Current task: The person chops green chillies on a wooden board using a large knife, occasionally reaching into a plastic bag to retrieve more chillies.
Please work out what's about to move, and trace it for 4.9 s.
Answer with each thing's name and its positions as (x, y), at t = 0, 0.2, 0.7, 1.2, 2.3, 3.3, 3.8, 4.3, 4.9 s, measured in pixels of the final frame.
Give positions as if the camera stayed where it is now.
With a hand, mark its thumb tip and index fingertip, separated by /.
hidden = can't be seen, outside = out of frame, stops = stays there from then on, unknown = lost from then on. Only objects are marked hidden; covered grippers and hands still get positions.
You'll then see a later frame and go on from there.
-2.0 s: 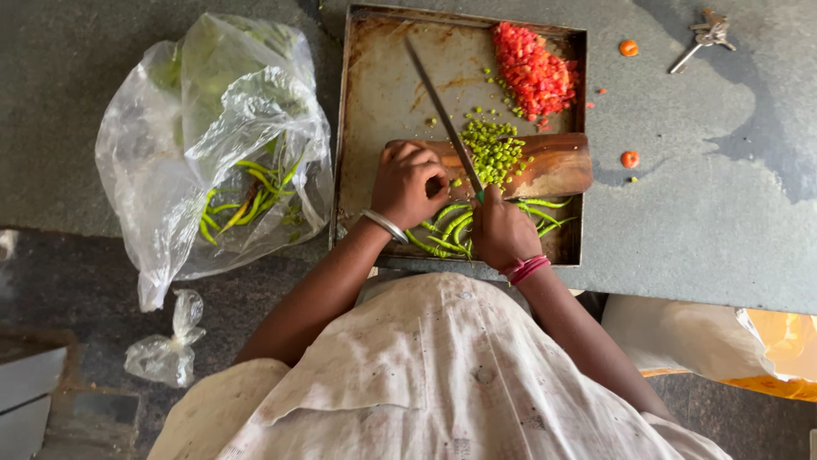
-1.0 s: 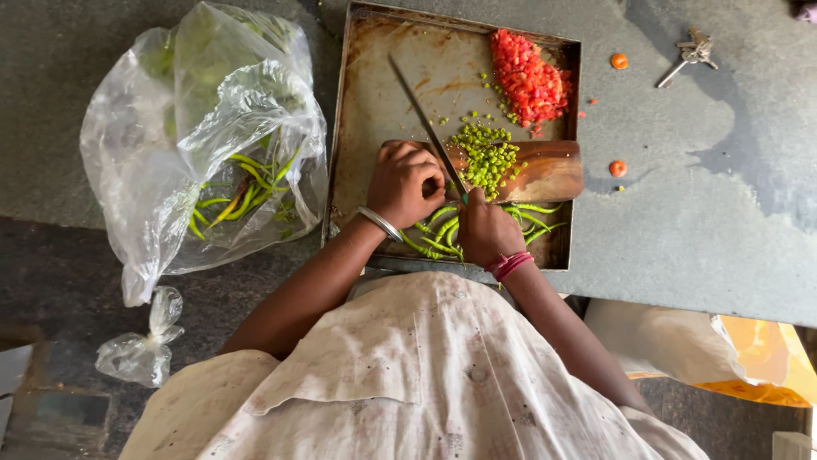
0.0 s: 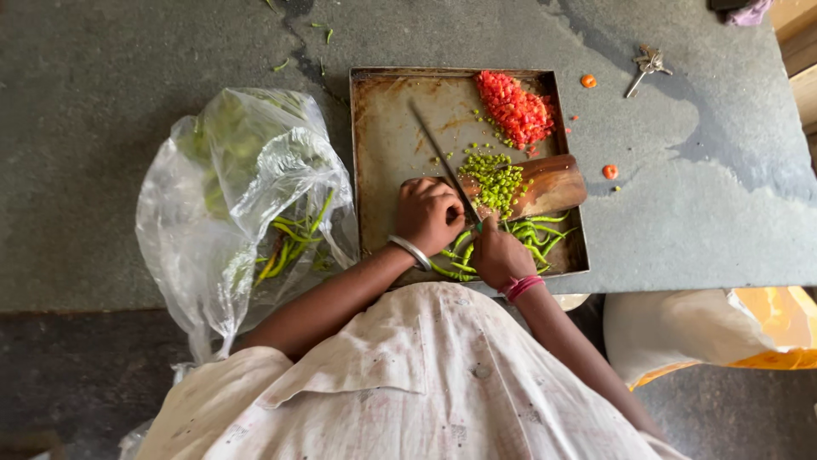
large knife with green handle: (452, 178) (466, 168) (484, 178) (433, 211) (467, 192) (463, 194) (452, 194) (448, 199) (465, 190)
small bunch of green chillies: hidden hidden hidden hidden (397, 245) (424, 211) (434, 225) (445, 217) (444, 211)
left hand: (462, 216)/(455, 216) (464, 218)/(457, 219) (425, 184)/(423, 183) (389, 186)/(362, 149) (405, 253)/(404, 233) (433, 229)/(411, 190) (437, 248)/(425, 202) (443, 233)/(436, 208) (439, 222)/(438, 185)
right hand: (476, 238)/(492, 225) (482, 224)/(491, 224) (501, 238)/(507, 238) (473, 269)/(479, 253) (484, 257)/(496, 259) (479, 253)/(494, 256) (474, 253)/(484, 249) (476, 257)/(485, 261) (483, 247)/(496, 250)

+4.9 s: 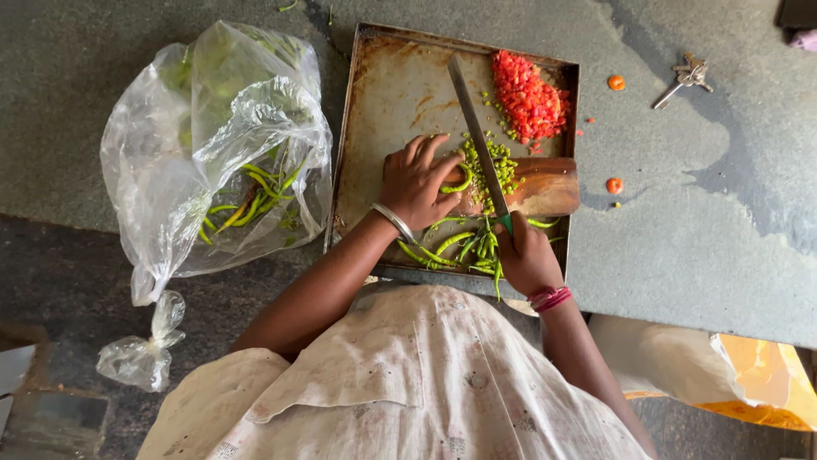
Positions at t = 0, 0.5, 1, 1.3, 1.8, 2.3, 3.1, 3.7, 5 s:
large knife with green handle: (486, 164) (509, 159) (476, 168) (473, 164) (475, 165) (484, 175) (456, 167) (456, 165) (466, 173)
small bunch of green chillies: (461, 183) (464, 177) (458, 182) (459, 183) (449, 197) (455, 198) (449, 197) (443, 190) (454, 195)
left hand: (454, 194)/(458, 154) (445, 188)/(477, 167) (447, 191)/(456, 175) (453, 195)/(452, 183) (427, 202)/(464, 182) (435, 217)/(459, 186) (447, 215)/(447, 178) (451, 203)/(449, 182) (455, 200)/(455, 189)
right hand: (497, 227)/(509, 232) (513, 227)/(523, 231) (492, 231)/(504, 230) (490, 231)/(501, 231) (487, 233)/(498, 235) (491, 242)/(505, 249) (470, 230)/(483, 233) (475, 230)/(489, 230) (489, 233)/(502, 225)

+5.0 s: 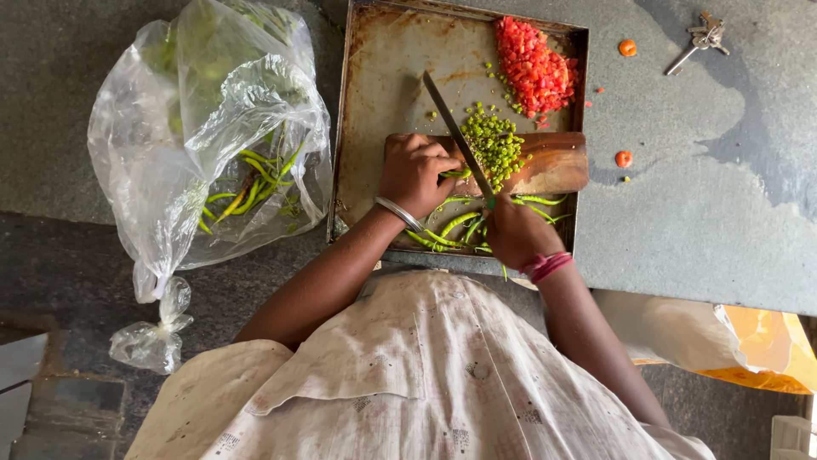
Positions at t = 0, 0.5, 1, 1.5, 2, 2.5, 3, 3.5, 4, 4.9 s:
large knife with green handle: (466, 151) (470, 141) (472, 145) (487, 136) (490, 140) (509, 135) (464, 147) (465, 150) (461, 139) (461, 144)
small bunch of green chillies: (454, 174) (457, 174) (457, 175) (452, 174) (456, 168) (475, 171) (462, 167) (464, 170) stops
left hand: (455, 179)/(455, 168) (457, 180)/(457, 172) (458, 182)/(457, 170) (456, 180)/(449, 171) (466, 175)/(453, 157) (472, 173)/(464, 169) (463, 174)/(460, 164) stops
right hand: (489, 214)/(503, 205) (494, 206)/(507, 200) (491, 208)/(505, 198) (498, 204)/(509, 204) (496, 210)/(508, 215) (513, 209)/(526, 214) (486, 205)/(500, 198) (488, 214)/(502, 207) (479, 198)/(493, 197) (481, 207)/(495, 206)

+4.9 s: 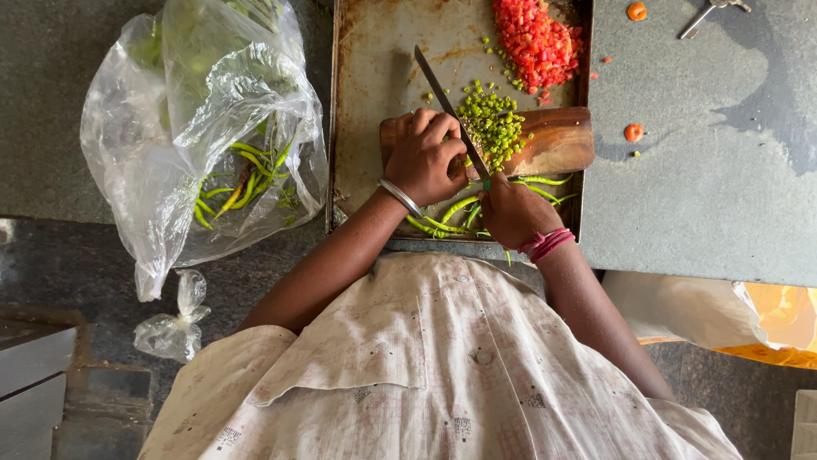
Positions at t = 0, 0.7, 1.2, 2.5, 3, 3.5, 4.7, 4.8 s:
large knife with green handle: (460, 130) (447, 127) (456, 128) (442, 114) (443, 120) (450, 118) (439, 121) (435, 113)
small bunch of green chillies: (463, 162) (445, 160) (436, 148) (443, 161) stops
left hand: (465, 167)/(456, 161) (454, 170)/(450, 159) (443, 158)/(440, 135) (450, 169)/(448, 158) (449, 167)/(446, 156) (455, 169)/(446, 153) (449, 165)/(444, 156) (449, 165)/(444, 156)
right hand: (483, 196)/(497, 194) (474, 191)/(487, 183) (480, 192)/(494, 188) (467, 190)/(484, 183) (465, 196)/(481, 184) (474, 190)/(491, 184) (464, 188)/(487, 165) (467, 182)/(483, 178)

